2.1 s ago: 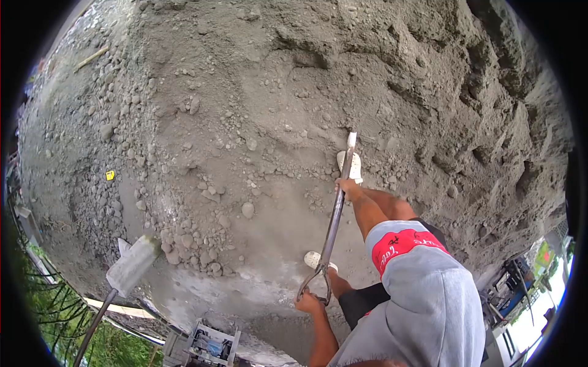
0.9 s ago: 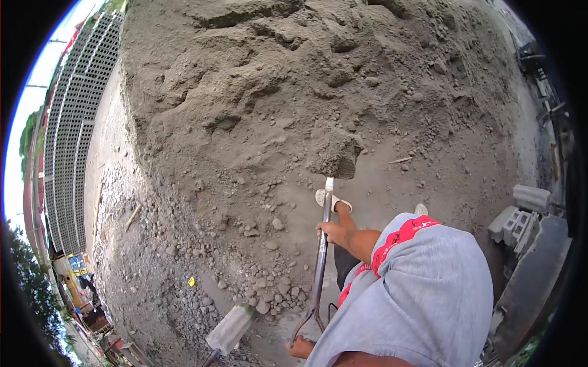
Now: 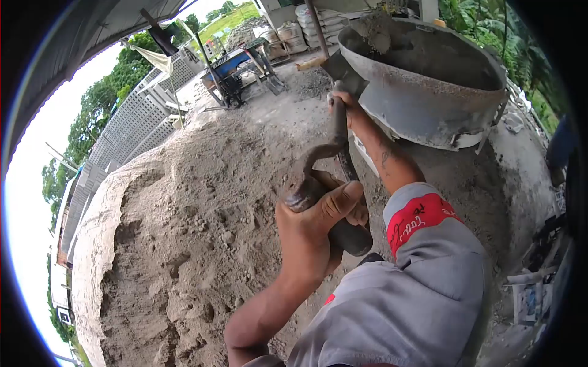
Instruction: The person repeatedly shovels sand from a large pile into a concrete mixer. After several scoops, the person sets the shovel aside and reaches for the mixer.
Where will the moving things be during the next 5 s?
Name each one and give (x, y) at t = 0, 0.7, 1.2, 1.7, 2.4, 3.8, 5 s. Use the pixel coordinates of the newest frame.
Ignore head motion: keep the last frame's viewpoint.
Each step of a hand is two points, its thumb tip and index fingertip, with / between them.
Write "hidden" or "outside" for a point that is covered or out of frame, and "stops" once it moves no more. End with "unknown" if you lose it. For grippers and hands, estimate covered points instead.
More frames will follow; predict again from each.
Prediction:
metal shovel with D-handle: (339, 115) outside outside outside outside outside (345, 106)
left hand: (344, 192)/(337, 200) outside outside outside outside outside (354, 194)/(347, 198)
right hand: (332, 95)/(331, 101) (311, 363)/(312, 362) outside outside outside outside (337, 85)/(336, 90)

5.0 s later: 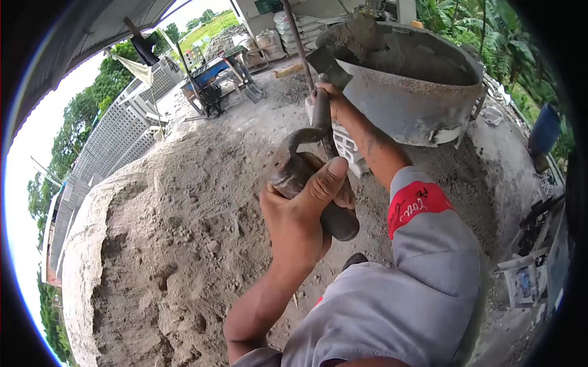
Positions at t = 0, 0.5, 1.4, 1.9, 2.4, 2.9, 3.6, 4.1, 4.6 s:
metal shovel with D-handle: (322, 106) (296, 319) outside outside outside outside outside (320, 346) (322, 129)
left hand: (332, 177)/(327, 184) (292, 362)/(290, 361) outside outside outside outside outside unknown
right hand: (314, 88)/(313, 93) (298, 313)/(299, 313) outside outside outside outside outside (319, 353)/(320, 352) (311, 106)/(310, 112)

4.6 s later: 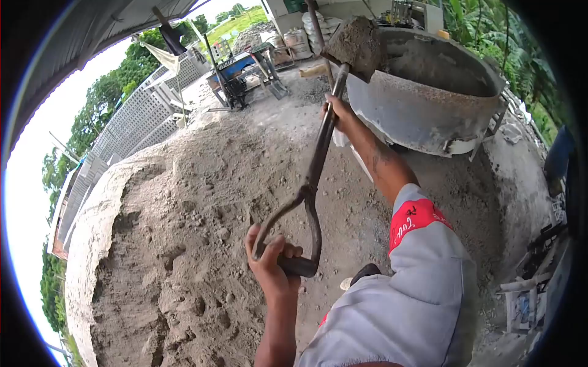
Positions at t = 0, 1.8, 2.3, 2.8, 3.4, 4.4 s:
metal shovel with D-handle: (328, 124) outside outside outside outside (309, 342)
left hand: (282, 248)/(263, 234) outside outside outside outside outside
right hand: (324, 104)/(322, 110) outside outside outside outside (303, 340)/(305, 340)

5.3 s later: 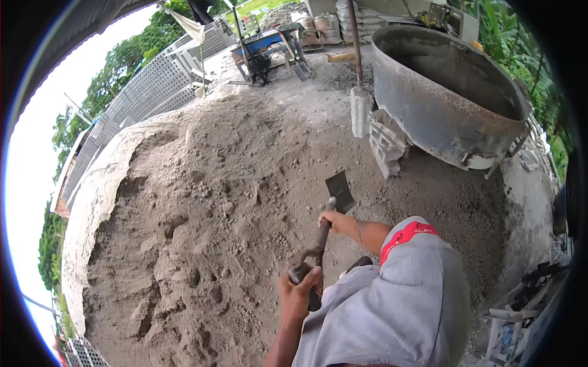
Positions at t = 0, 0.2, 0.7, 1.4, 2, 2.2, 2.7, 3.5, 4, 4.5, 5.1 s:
metal shovel with D-handle: (324, 229) (291, 312) outside outside outside outside outside outside (319, 172) (323, 241) outside
left hand: (317, 268)/(314, 268) (277, 352)/(278, 348) outside outside outside outside outside outside (276, 289)/(275, 288) (316, 264)/(312, 267) outside
right hand: (319, 219)/(319, 221) (294, 305)/(295, 304) outside outside outside outside outside outside (308, 173)/(314, 176) (322, 226)/(323, 228) (271, 363)/(273, 361)

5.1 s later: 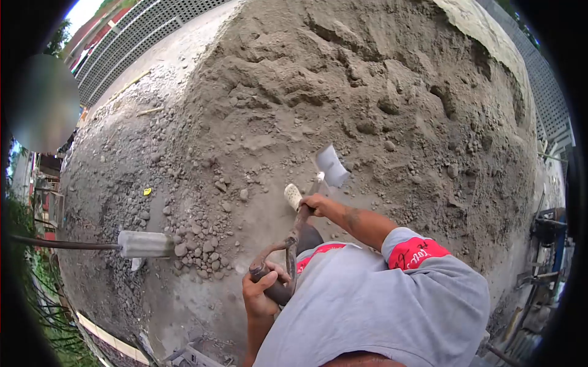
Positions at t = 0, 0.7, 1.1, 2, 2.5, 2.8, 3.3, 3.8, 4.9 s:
metal shovel with D-handle: (306, 209) (232, 56) (227, 45) (240, 76) (248, 94) (248, 109) (264, 151) (444, 274) (338, 196)
left hand: (275, 272)/(273, 266) (219, 72)/(220, 74) (205, 52)/(206, 54) (223, 114)/(223, 117) (220, 141)/(217, 143) (205, 164)/(204, 165) (179, 196)/(176, 196) (343, 220)/(342, 220) (326, 212)/(322, 214)
right hand: (298, 203)/(300, 204) (233, 69)/(232, 73) (224, 57)/(224, 59) (252, 76)/(259, 83) (245, 97)/(248, 98) (247, 115)/(249, 117) (261, 151)/(262, 152) (451, 265)/(446, 268) (331, 185)/(331, 188)

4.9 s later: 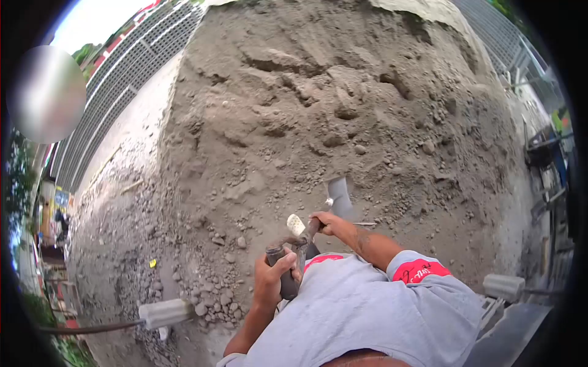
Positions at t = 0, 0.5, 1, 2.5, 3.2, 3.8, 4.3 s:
metal shovel with D-handle: (311, 228) (195, 153) (184, 128) (216, 157) (233, 224) (430, 220) (527, 299)
left hand: (291, 255)/(290, 256) (178, 183)/(180, 187) (178, 145)/(179, 148) (214, 215)/(215, 219) (185, 307)/(182, 309) (309, 223)/(307, 217) (545, 300)/(553, 281)
right hand: (309, 214)/(310, 217) (199, 165)/(207, 162) (191, 145)/(190, 147) (213, 156)/(214, 156) (227, 219)/(229, 220) (431, 211)/(430, 214) (525, 297)/(523, 296)

